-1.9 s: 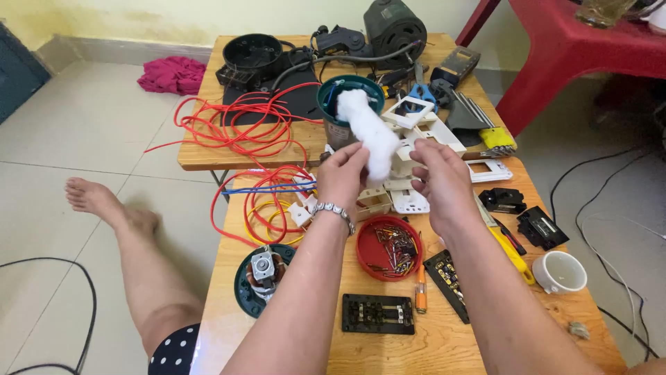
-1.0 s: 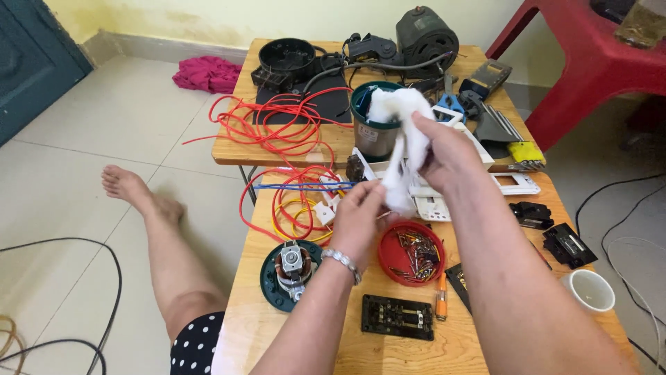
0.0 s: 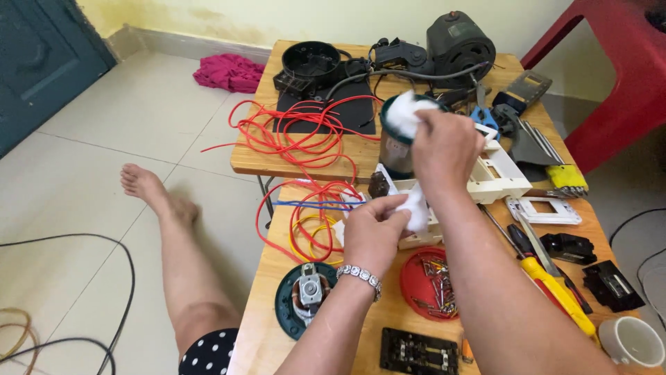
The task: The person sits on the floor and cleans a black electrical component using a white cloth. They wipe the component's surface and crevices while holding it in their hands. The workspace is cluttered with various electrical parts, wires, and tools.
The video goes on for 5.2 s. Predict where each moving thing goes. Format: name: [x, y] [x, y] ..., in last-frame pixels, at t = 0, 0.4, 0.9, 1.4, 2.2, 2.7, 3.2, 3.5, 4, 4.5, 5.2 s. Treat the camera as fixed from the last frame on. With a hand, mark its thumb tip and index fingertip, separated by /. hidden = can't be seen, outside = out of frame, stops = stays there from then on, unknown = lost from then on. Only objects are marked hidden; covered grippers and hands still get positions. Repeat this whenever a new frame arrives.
large white cotton wad: [408, 112] [405, 127] [425, 146] stops
small white cotton piece: [414, 211] [412, 204] [420, 228] [471, 360] outside outside outside [455, 374] outside outside outside
black rectangular electrical component with brass contacts: [418, 352] [418, 352] [418, 352] [418, 352] outside outside outside outside outside outside outside
left hand: [404, 215]/[404, 199] [400, 194]/[400, 187] [409, 218]/[402, 214] [424, 314]/[427, 314] outside/[417, 374] outside/[400, 359] outside/[398, 357] outside/[400, 358] outside/[396, 355] outside/[395, 352] outside/[398, 353]
right hand: [423, 124]/[417, 120] [393, 124]/[407, 142] [449, 197]/[444, 187] [488, 348]/[480, 326] outside outside outside/[439, 374] outside outside outside outside/[445, 371]

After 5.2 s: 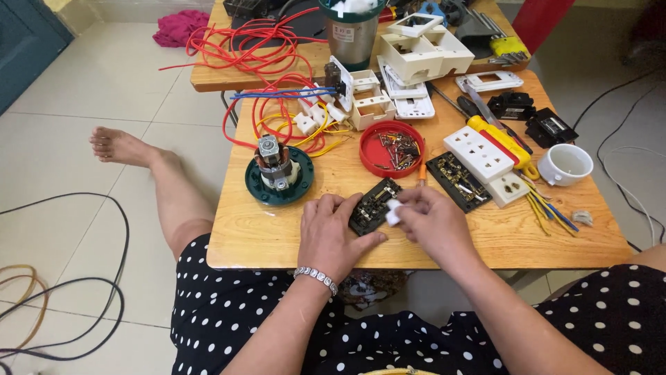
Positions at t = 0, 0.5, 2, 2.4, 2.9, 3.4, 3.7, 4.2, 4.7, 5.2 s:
small white cotton piece: [393, 211] [395, 210] [391, 187] [384, 186] [382, 183] [376, 181] [375, 181] [398, 180] [391, 187] [386, 188]
black rectangular electrical component with brass contacts: [375, 206] [375, 206] [387, 214] stops
left hand: [383, 237]/[360, 196] [386, 236]/[360, 197] [387, 194]/[390, 178] [396, 198]/[387, 184] [388, 190]/[372, 180] [377, 188]/[365, 177] [375, 186]/[367, 173] [391, 204]/[399, 187] [391, 201]/[389, 178] [381, 196]/[377, 178]
right hand: [399, 214]/[400, 201] [389, 217]/[390, 207] [398, 195]/[396, 184] [397, 189]/[395, 182] [395, 199]/[394, 181] [396, 196]/[387, 196] [391, 199]/[386, 195] [397, 189]/[393, 192] [395, 196]/[387, 192] [396, 193]/[391, 175]

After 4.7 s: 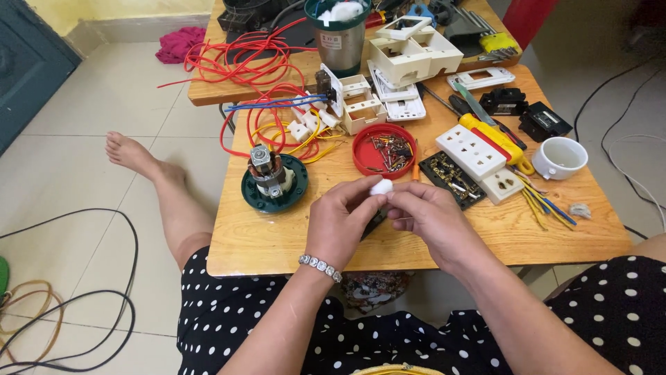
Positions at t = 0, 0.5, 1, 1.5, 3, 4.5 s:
small white cotton piece: [382, 187] [377, 188] [396, 208] [387, 209] [390, 210] [399, 217]
black rectangular electrical component with brass contacts: [374, 220] [374, 220] [370, 208] [365, 209] stops
left hand: [382, 201]/[379, 178] [373, 196]/[369, 179] [378, 235]/[357, 196] [374, 239]/[356, 197] [374, 241]/[355, 195] [375, 229]/[364, 197]
right hand: [386, 196]/[379, 193] [386, 193]/[382, 176] [401, 211]/[405, 201] [388, 215]/[390, 211] [393, 216]/[393, 212] [403, 218]/[403, 212]

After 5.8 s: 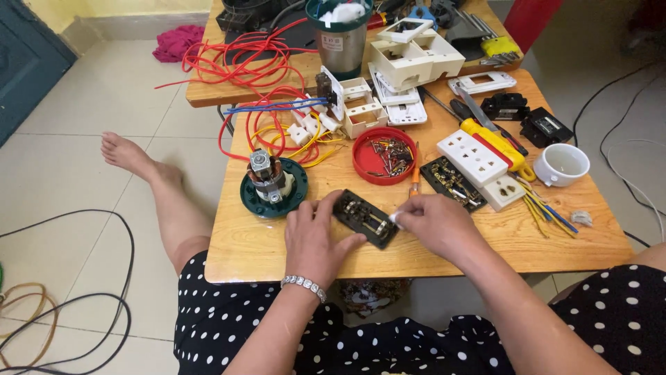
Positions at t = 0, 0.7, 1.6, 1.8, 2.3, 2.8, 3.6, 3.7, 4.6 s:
small white cotton piece: [395, 219] [373, 228] [369, 237] [370, 239] [373, 240] [372, 241] [378, 224] [387, 207] [382, 211]
black rectangular electrical component with brass contacts: [365, 219] [364, 227] [366, 228] [366, 228] [366, 227] [367, 228] [366, 231] [367, 231] [372, 235]
left hand: [363, 239]/[339, 190] [354, 224]/[355, 195] [357, 224]/[357, 196] [357, 223]/[357, 197] [357, 223]/[357, 197] [356, 223]/[359, 199] [354, 225]/[361, 202] [354, 226]/[362, 202] [356, 230]/[369, 209]
right hand: [401, 221]/[400, 220] [382, 233]/[382, 228] [374, 242]/[373, 236] [380, 240]/[378, 238] [382, 250]/[374, 240] [383, 251]/[376, 243] [384, 230]/[382, 227] [392, 215]/[391, 210] [388, 223]/[385, 215]

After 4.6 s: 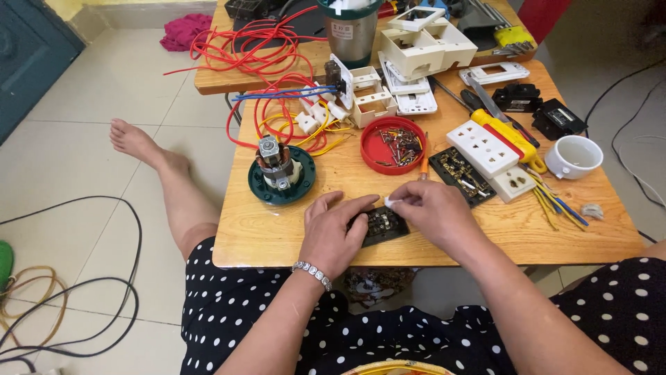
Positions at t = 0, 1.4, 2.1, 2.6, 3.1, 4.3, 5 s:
small white cotton piece: [390, 201] [400, 223] [390, 230] [385, 221] [395, 205] [389, 207] [398, 206]
black rectangular electrical component with brass contacts: [380, 225] [367, 213] [370, 212] [373, 213] [378, 220] stops
left hand: [363, 220]/[377, 199] [374, 227]/[347, 184] [353, 210]/[355, 190] [366, 218]/[368, 199] [368, 226]/[374, 206] stops
right hand: [396, 213]/[393, 205] [407, 228]/[401, 224] [396, 233]/[392, 230] [392, 225]/[391, 221] [398, 213]/[399, 207] [395, 214]/[391, 207] [402, 211]/[402, 207]

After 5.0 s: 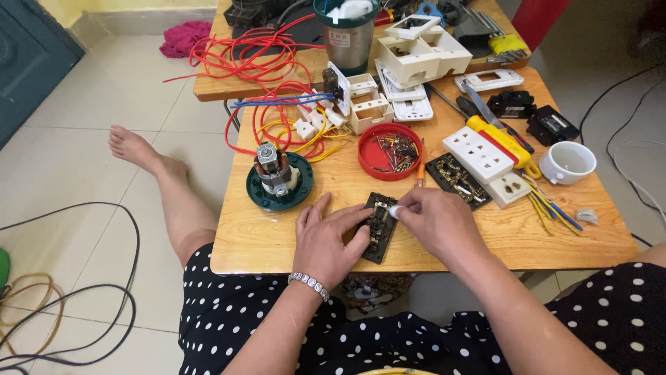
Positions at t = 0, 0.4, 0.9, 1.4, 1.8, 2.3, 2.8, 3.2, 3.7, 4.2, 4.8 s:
small white cotton piece: [395, 211] [397, 212] [415, 192] [403, 205] [403, 207] [404, 211] [407, 210] [404, 202] [393, 198] [387, 205] [381, 207]
black rectangular electrical component with brass contacts: [378, 227] [373, 221] [370, 212] [375, 221] [375, 221] [375, 225] [372, 216] [369, 214] [365, 211] [370, 215] [370, 215]
left hand: [366, 230]/[372, 213] [358, 219]/[364, 201] [374, 235]/[357, 191] [374, 240]/[366, 206] [372, 240]/[366, 205] [373, 242]/[366, 208] [370, 239]/[360, 201] [380, 244]/[356, 198] [376, 242]/[353, 199] [381, 246]/[359, 203] [382, 243]/[360, 202]
right hand: [400, 216]/[400, 213] [403, 217]/[404, 213] [420, 203]/[418, 192] [407, 212]/[404, 205] [406, 214]/[407, 208] [408, 218]/[407, 213] [415, 215]/[412, 211] [410, 210]/[409, 205] [398, 202]/[398, 194] [392, 211]/[394, 207] [388, 215]/[387, 212]

